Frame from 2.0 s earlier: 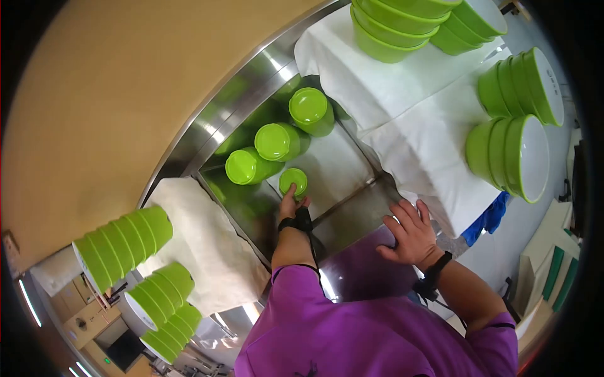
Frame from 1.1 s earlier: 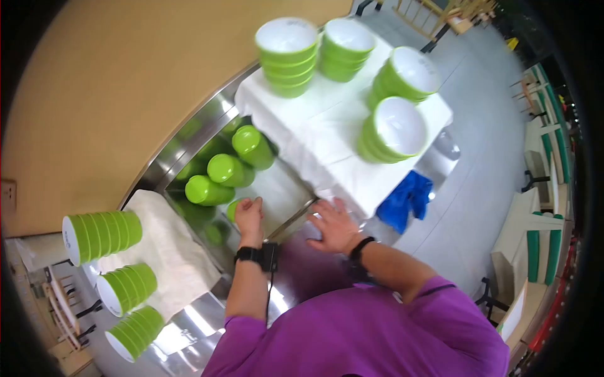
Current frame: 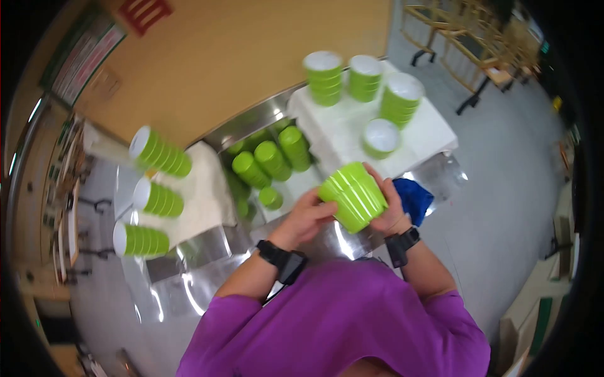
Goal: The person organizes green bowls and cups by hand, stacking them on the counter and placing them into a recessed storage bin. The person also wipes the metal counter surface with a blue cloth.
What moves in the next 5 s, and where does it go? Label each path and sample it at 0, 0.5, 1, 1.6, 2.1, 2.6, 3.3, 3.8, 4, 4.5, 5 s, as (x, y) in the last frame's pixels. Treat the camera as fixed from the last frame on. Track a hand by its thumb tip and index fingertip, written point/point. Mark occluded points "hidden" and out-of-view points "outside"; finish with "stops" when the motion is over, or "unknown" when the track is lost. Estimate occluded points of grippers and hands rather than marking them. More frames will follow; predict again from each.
short stack of green bowls: (353, 197) (305, 203) (265, 189) (266, 190) (267, 196) (274, 181) hidden hidden hidden hidden hidden
green bowl: (380, 139) (380, 139) (380, 139) (380, 139) (380, 139) (380, 139) (265, 182) (265, 186) (266, 187) (263, 193) (259, 189)
left hand: (334, 204)/(340, 188) (303, 215)/(299, 198) (264, 189)/(265, 196) (261, 192)/(265, 198) (267, 201)/(263, 208) (374, 157)/(372, 141) (262, 176)/(263, 184) (263, 186)/(263, 191) (263, 189)/(263, 192) (261, 196)/(264, 203) (334, 140)/(320, 118)
right hand: (388, 176)/(362, 166) (321, 181)/(309, 187) (319, 207)/(320, 191) (318, 206)/(320, 190) (318, 210)/(320, 194) (320, 208)/(322, 193) stops

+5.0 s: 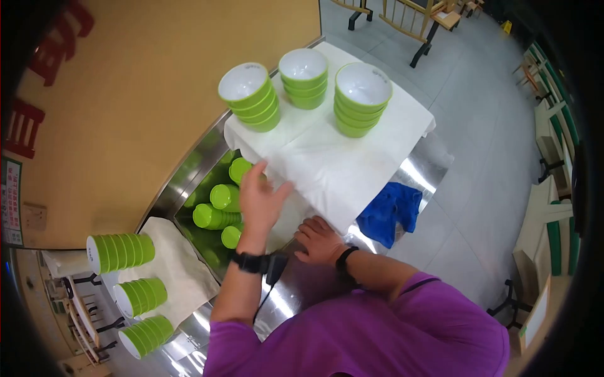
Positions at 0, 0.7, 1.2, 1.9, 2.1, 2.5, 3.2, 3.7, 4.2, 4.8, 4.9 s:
short stack of green bowls: (362, 90) (348, 84) (283, 291) (270, 256) (256, 222) (262, 211) (263, 218) (263, 224) stops
short stack of green bowls: (355, 120) (355, 120) (355, 120) (355, 120) (355, 120) (355, 120) (355, 120) (355, 120) (359, 108) (297, 246) (302, 275)
left hand: (290, 186)/(264, 164) (360, 125)/(335, 103) (268, 306)/(276, 288) (272, 275)/(264, 258) (256, 232)/(259, 225) (263, 213)/(264, 216) (266, 221)/(269, 224) (269, 235)/(268, 232) (283, 294)/(280, 292) (257, 283)/(283, 265) (260, 293)/(285, 268)
right hand: (300, 252)/(299, 235) (303, 252)/(304, 237) (292, 256)/(288, 232) (276, 259)/(280, 230) (283, 246)/(287, 225) (287, 253)/(286, 238) (285, 251)/(283, 235) (292, 254)/(291, 240) (373, 99)/(387, 103) (316, 247)/(302, 236) (312, 269)/(300, 265)

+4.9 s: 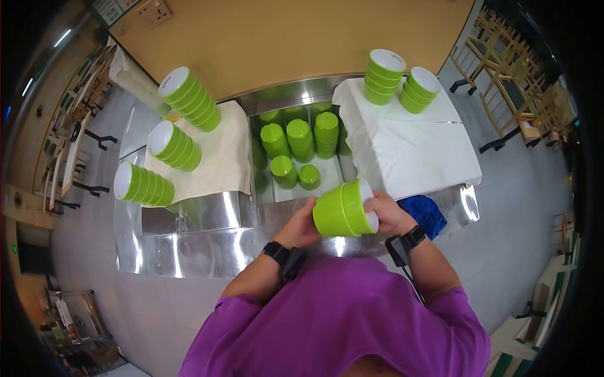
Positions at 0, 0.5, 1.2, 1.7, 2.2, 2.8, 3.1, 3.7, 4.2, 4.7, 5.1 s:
short stack of green bowls: (345, 209) (337, 206) (315, 171) (308, 174) (309, 172) (309, 172) (309, 172) (309, 172) (309, 172) hidden hidden
short stack of green bowls: (386, 66) (386, 66) (386, 66) (386, 66) (386, 66) (382, 64) (363, 61) (313, 213) (323, 202) (309, 161) (306, 164)
left hand: (313, 195)/(337, 195) (317, 221)/(326, 176) (313, 162)/(309, 171) (303, 166)/(308, 176) (331, 154)/(322, 154) (389, 85)/(376, 66) (370, 75)/(357, 62) (291, 213)/(307, 209) (314, 208)/(316, 199) (306, 160)/(305, 163) (303, 159)/(303, 165)
right hand: (362, 204)/(351, 199) (346, 190)/(330, 194) (337, 204)/(343, 186) (338, 204)/(343, 186) (340, 204)/(346, 186) (343, 205)/(350, 187) (342, 205)/(348, 187) (341, 209)/(325, 183) (333, 204)/(339, 186) (336, 207)/(345, 186) (337, 206)/(345, 184)

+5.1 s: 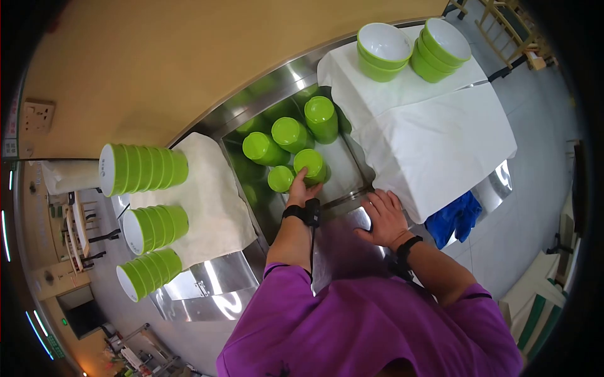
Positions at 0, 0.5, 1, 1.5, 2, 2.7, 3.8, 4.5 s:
short stack of green bowls: (383, 51) (383, 51) (383, 49) (345, 248) (358, 261) (341, 184) (336, 154) (336, 154)
blue cloth: (453, 220) (453, 220) (453, 220) (453, 220) (453, 220) (453, 220) (469, 214) (467, 214)
left hand: (305, 167)/(307, 169) (315, 179)/(294, 178) (391, 78)/(373, 54) (318, 265)/(331, 236) (331, 266)/(355, 258) (337, 191)/(338, 185) (334, 155)/(343, 158) (325, 205)/(319, 200)
right hand: (360, 231)/(365, 202) (362, 231)/(368, 203) (364, 232)/(371, 204) (362, 232)/(368, 204) (378, 276)/(368, 232) (431, 239)/(438, 225) (433, 213)/(451, 196) (434, 212)/(455, 196)

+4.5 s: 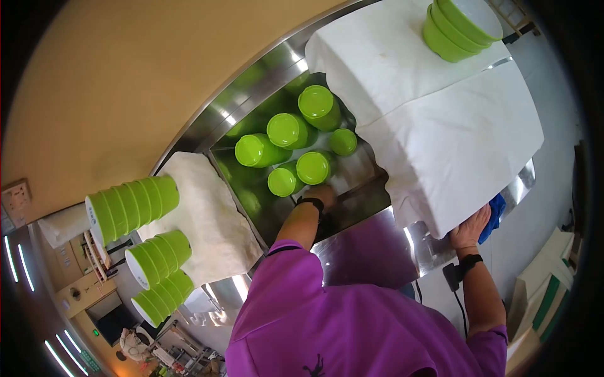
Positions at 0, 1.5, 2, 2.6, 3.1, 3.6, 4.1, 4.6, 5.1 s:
short stack of green bowls: (466, 21) (466, 21) (466, 21) outside hidden (411, 367) (394, 326) (357, 226) (345, 143)
blue cloth: (491, 216) (490, 216) (486, 216) (487, 216) (480, 220) (486, 296) (486, 296) (486, 296) (482, 228)
left hand: (335, 203)/(328, 196) (349, 205)/(339, 196) (485, 84)/(458, 9) (499, 42)/(474, 5) unknown
right hand: (455, 214)/(478, 195) (457, 212)/(475, 198) (459, 219)/(476, 203) (461, 220)/(476, 204) (459, 217)/(475, 201) (463, 367)/(466, 329) (420, 293)/(390, 297) (446, 265)/(445, 260) (462, 218)/(481, 199)

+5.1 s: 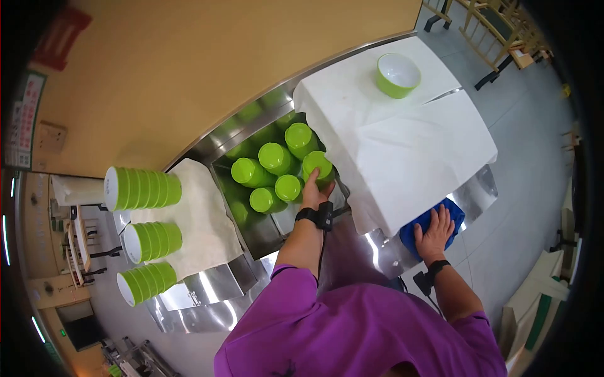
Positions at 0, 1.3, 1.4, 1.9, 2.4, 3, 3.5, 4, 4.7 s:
short stack of green bowls: (317, 167) hidden hidden (358, 187) hidden hidden hidden hidden hidden
green bowl: (397, 75) (397, 75) (401, 76) (346, 93) (317, 169) stops
blue cloth: (432, 227) (446, 226) (449, 228) (452, 231) (442, 230) (436, 222) stops
left hand: (317, 168)/(317, 170) (392, 113)/(387, 91) (411, 101)/(403, 79) (342, 112)/(341, 107) (306, 174)/(315, 174) (304, 174)/(317, 177) (305, 171)/(318, 179) (318, 175)/(321, 177) (321, 176)/(322, 184)

